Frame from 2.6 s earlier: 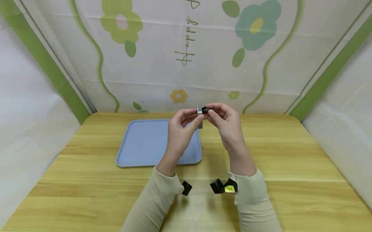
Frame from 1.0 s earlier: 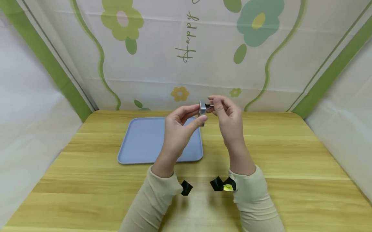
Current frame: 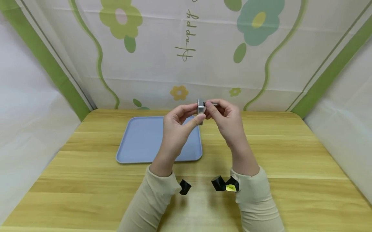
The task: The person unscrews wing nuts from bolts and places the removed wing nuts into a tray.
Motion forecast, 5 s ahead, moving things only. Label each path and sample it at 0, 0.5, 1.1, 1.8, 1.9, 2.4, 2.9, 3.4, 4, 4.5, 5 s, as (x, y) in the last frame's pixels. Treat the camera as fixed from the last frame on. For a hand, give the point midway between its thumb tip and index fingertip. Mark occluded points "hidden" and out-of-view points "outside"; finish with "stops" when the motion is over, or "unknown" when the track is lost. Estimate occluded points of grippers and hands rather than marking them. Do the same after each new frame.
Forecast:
right hand: (205, 105) (203, 103) (204, 104) (214, 103) (214, 104) (211, 107) (208, 106) (209, 102) (215, 102) (214, 104) (210, 105)

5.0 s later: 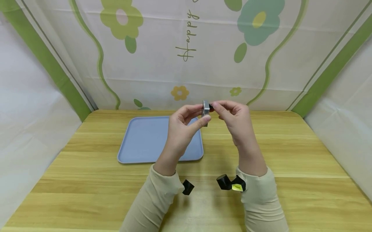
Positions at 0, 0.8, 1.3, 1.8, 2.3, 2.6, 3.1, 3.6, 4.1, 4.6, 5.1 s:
right hand: (211, 105) (211, 104) (223, 97) (216, 101) (213, 103) (211, 104) (211, 104) (218, 101) (214, 104) (209, 106) (213, 102)

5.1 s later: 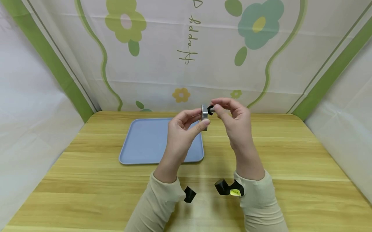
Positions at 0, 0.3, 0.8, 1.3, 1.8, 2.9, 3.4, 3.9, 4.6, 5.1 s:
right hand: (214, 104) (221, 102) (216, 105) (212, 106) (207, 108) (214, 105) (211, 108) (210, 108) (221, 101) (215, 106)

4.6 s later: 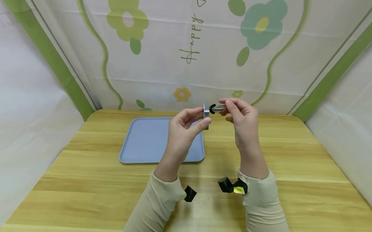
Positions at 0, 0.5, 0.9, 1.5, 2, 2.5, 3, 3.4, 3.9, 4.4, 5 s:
right hand: (224, 101) (218, 106) (217, 107) (213, 106) (212, 106) (215, 103) (219, 104) (217, 106) (214, 108) (212, 108) (216, 105)

